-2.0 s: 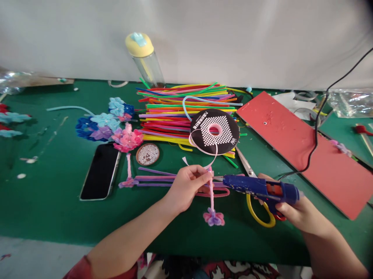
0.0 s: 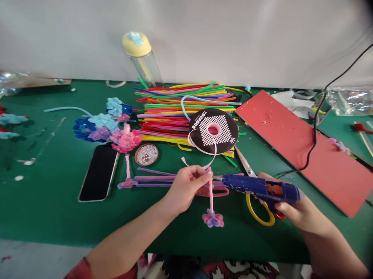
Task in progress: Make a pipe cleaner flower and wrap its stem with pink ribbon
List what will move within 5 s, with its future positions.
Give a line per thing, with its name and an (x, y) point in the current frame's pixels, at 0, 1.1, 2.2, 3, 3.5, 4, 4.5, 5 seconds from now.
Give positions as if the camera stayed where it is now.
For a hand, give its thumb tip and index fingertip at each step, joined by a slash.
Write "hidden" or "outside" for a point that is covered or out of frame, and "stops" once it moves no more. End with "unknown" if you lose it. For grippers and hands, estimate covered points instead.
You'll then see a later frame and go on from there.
blue hot glue gun: (264, 189) (265, 188) (266, 188) (267, 187) (267, 187) (290, 160) (292, 151) (297, 161)
pink and purple pipe cleaner flower: (212, 211) (212, 211) (211, 206) (210, 205) (210, 206) (212, 209) (215, 217) (221, 223)
left hand: (217, 173)/(207, 179) (218, 174)/(208, 179) (215, 176)/(208, 182) (215, 176)/(209, 183) (217, 177)/(210, 183) (216, 176)/(209, 182) (219, 179)/(211, 183) (221, 185)/(213, 185)
right hand: (271, 206)/(251, 181) (274, 205)/(254, 180) (274, 205)/(252, 181) (272, 203)/(251, 184) (272, 202)/(252, 186) (284, 171)/(273, 168) (286, 158)/(298, 157) (261, 175)/(256, 169)

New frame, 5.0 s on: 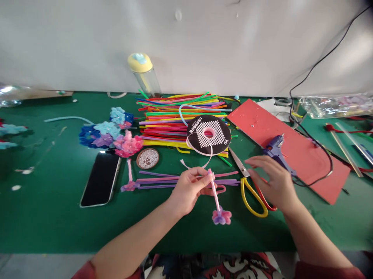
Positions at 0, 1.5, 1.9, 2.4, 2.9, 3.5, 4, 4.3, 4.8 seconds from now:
red and yellow handled scissors: (248, 180) (248, 180) (248, 180) (248, 180) (248, 180) (250, 182) (263, 189) (261, 196) (259, 192)
pink and purple pipe cleaner flower: (219, 209) (204, 216) (216, 188) (216, 184) (215, 185) (215, 180) (214, 178) (214, 180) (203, 196)
left hand: (218, 177)/(210, 179) (227, 191)/(220, 197) (214, 185)/(221, 186) (216, 186)/(214, 186) (217, 184)/(217, 187) (212, 182)/(215, 183) (210, 181)/(213, 178) (215, 181)/(214, 184) (218, 186)/(216, 189)
right hand: (251, 169)/(247, 164) (222, 188)/(222, 192) (224, 179)/(223, 184) (222, 182)/(221, 186) (222, 181)/(220, 184) (247, 185)/(253, 180) (275, 198)/(272, 187) (270, 197)/(268, 193) (267, 192)/(267, 194)

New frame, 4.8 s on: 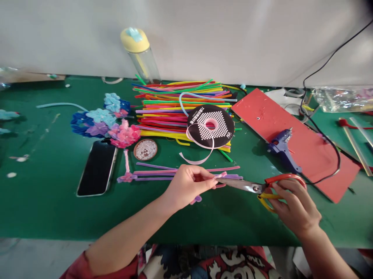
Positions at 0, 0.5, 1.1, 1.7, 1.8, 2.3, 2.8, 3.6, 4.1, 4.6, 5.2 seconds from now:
red and yellow handled scissors: (262, 189) (261, 189) (262, 186) (257, 187) (256, 186) (254, 186) (252, 186) (249, 186) (248, 185) (245, 187) (249, 183)
pink and purple pipe cleaner flower: (203, 191) (209, 180) (211, 172) (211, 174) (211, 174) (207, 178) (207, 177) (208, 172) stops
left hand: (219, 181)/(216, 184) (216, 180)/(213, 183) (211, 173)/(207, 181) (214, 176)/(208, 186) (214, 176)/(207, 185) (208, 175)/(206, 185) (211, 173)/(207, 184) (212, 173)/(208, 181) (210, 173)/(205, 181) (209, 174)/(206, 180) (207, 171)/(205, 180)
right hand: (271, 189)/(270, 191) (271, 190)/(268, 190) (268, 187)/(268, 188) (266, 187)/(262, 188) (265, 187)/(263, 188) (262, 189)/(257, 188) (261, 187)/(258, 189) (259, 189)/(255, 188) (257, 190)/(253, 186) (256, 192)/(249, 189) (260, 188)/(256, 186)

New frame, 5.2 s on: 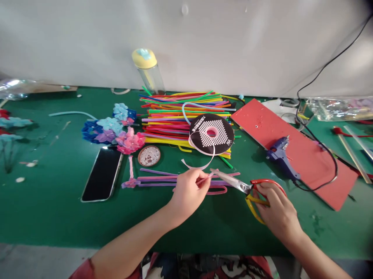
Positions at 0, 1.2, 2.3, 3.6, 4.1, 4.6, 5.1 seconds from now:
red and yellow handled scissors: (249, 189) (258, 181) (256, 187) stops
pink and purple pipe cleaner flower: (207, 178) (199, 168) (197, 174) (200, 193) (189, 178) (188, 178) (188, 181)
left hand: (209, 176)/(207, 185) (136, 150)/(121, 134) (123, 162)/(77, 145) (200, 194)/(214, 187) (188, 178)/(199, 183) (190, 180)/(197, 184) (188, 179)/(191, 189)
right hand: (260, 194)/(257, 192) (260, 185)/(261, 177) (211, 166)/(206, 170) (201, 190)/(200, 200) (238, 164)/(236, 155) unknown

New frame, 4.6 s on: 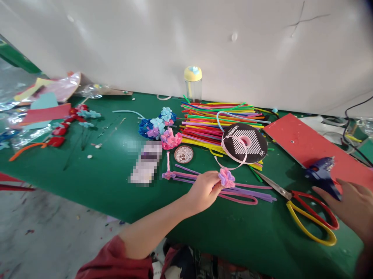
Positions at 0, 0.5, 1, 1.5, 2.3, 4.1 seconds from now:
blue hot glue gun: (325, 175) (321, 173) (339, 167) (293, 211) (282, 221) hidden
left hand: (226, 182)/(232, 187) (225, 180)/(226, 190) (222, 176)/(224, 185) (222, 177)/(224, 179) (222, 176)/(224, 179) (225, 180)/(225, 183)

